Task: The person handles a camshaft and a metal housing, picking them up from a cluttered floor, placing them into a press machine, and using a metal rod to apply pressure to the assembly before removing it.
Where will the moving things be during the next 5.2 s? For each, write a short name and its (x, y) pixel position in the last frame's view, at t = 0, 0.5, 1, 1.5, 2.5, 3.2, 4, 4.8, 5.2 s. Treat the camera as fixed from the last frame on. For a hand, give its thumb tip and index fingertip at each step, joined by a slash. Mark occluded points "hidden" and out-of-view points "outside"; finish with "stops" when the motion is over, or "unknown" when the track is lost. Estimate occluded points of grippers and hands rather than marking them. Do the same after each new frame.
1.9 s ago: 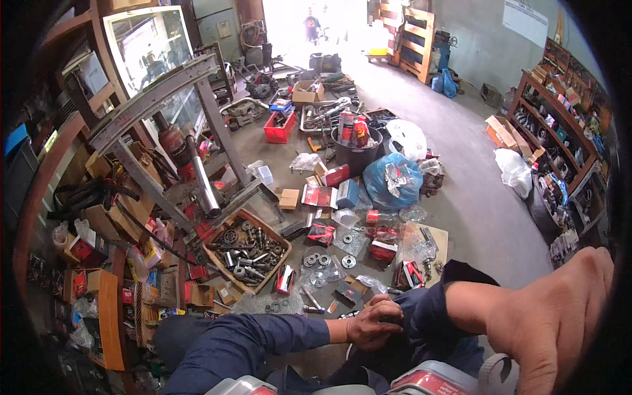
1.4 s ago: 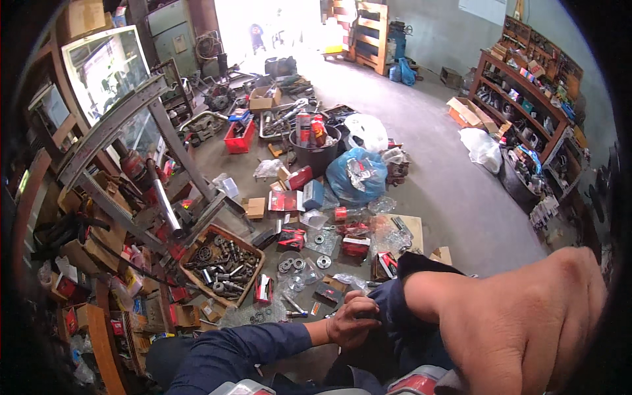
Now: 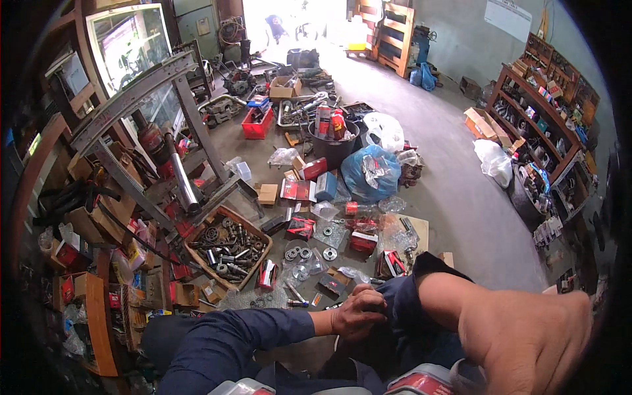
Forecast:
left hand: (371, 317)/(383, 314) (370, 317)/(384, 316) (371, 319)/(384, 315) (364, 315)/(377, 309) (373, 357)/(389, 348) (374, 363)/(382, 353) (372, 361)/(387, 351) stops

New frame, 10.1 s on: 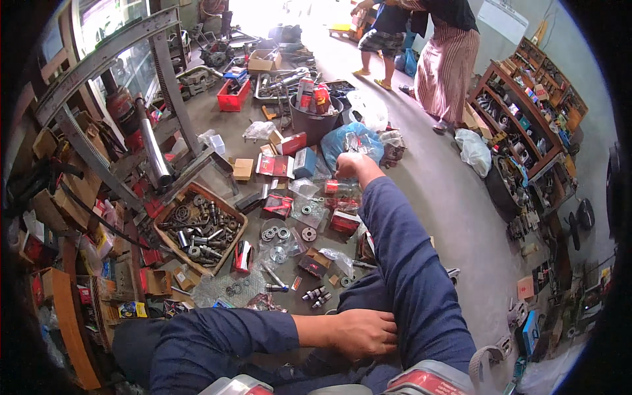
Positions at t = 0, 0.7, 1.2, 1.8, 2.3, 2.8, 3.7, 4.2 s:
round metal bearing: (282, 233) (282, 233) (282, 233) (282, 233) (282, 233) (278, 229) (273, 217) (282, 225)
left hand: (370, 353)/(387, 344) (375, 353)/(389, 344) (380, 354)/(389, 345) (384, 347)/(390, 339) (381, 329)/(382, 322) (375, 320)/(381, 307) (301, 291)/(299, 285) (330, 303)/(332, 296)
right hand: (341, 175)/(343, 170) (341, 172)/(344, 169) (343, 174)/(345, 172) (322, 182)/(324, 178) (286, 222)/(287, 221) (283, 228)/(279, 227) (277, 214)/(276, 214) (279, 235)/(285, 234)

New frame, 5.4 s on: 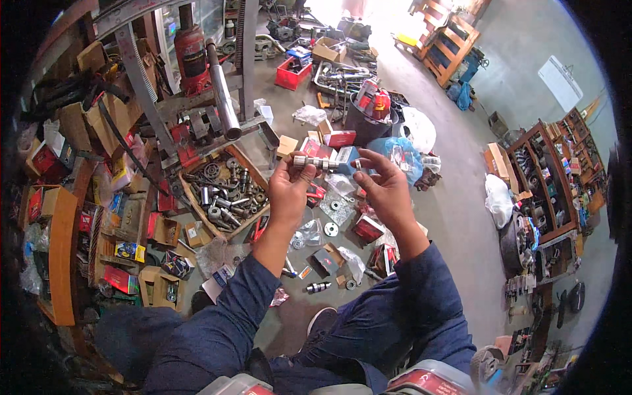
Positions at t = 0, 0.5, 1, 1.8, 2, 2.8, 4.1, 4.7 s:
short steel camshaft: (314, 162) (325, 177) (307, 183) (190, 134) (174, 119) (192, 133) (180, 125) (176, 126)
round metal bearing: (357, 165) (346, 172) (335, 173) (289, 175) (266, 177) (206, 139) (205, 139) (191, 134)
left hand: (313, 163)/(307, 153) (319, 173)/(327, 168) (312, 177)/(327, 171) (180, 138)/(187, 129) (169, 121)/(174, 116) (191, 131)/(201, 130) (182, 124)/(176, 106) (183, 125)/(168, 110)
right hand: (358, 169)/(360, 156) (341, 184)/(349, 162) (329, 189)/(341, 151) (285, 180)/(285, 169) (264, 182)/(263, 172) (204, 148)/(218, 119) (209, 152)/(218, 121) (194, 150)/(202, 129)

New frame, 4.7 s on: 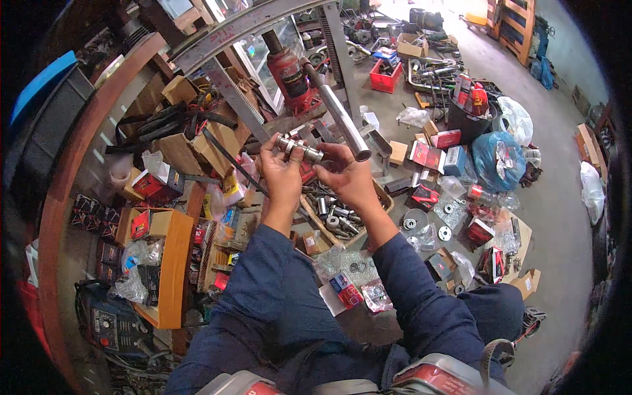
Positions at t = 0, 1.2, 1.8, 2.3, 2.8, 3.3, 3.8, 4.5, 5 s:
short steel camshaft: (297, 148) (313, 136) (316, 133) hidden hidden hidden (309, 127) stops
round metal bearing: (315, 155) (314, 133) hidden hidden hidden hidden hidden (315, 133) (315, 133)
left hand: (301, 145)/(281, 132) (323, 139)/(308, 121) (324, 136)/(316, 120) (322, 135)/(316, 119) (320, 134)/(311, 117) (323, 131)/(308, 113) (321, 131)/(305, 117) (309, 144)/(302, 132) (305, 132)/(299, 124)
right hand: (316, 168)/(321, 147) (371, 146)/(375, 135) (315, 100)/(308, 113) (298, 100)/(309, 99) (297, 98)/(308, 98) (334, 119)/(343, 117) (334, 139)/(337, 132) (339, 142)/(339, 130) (343, 124)/(367, 101)

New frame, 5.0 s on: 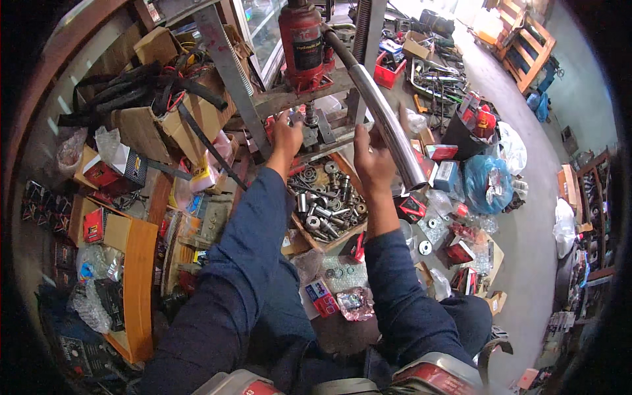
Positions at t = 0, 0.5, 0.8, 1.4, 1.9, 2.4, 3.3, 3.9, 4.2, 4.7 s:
long chrome jack handle rod: (381, 111) (374, 1) (346, 91) outside outside (332, 25) (331, 27) (320, 121) (311, 1) (320, 48)
left hand: (303, 118)/(297, 107) (258, 125)/(252, 121) (257, 105)/(247, 105) (257, 101)/(256, 105) (258, 104)/(254, 107) (256, 102)/(254, 106) (259, 103)/(255, 108) (261, 100)/(258, 99) (257, 104)/(253, 104) (253, 102)/(250, 101)
right hand: (363, 126)/(396, 106) (444, 6)/(447, 9) (401, 113)/(412, 90) outside (404, 28)/(417, 35) (386, 63)/(407, 56) (398, 63)/(410, 62) (357, 174)/(372, 168) (391, 21)/(399, 25) (382, 91)/(399, 86)

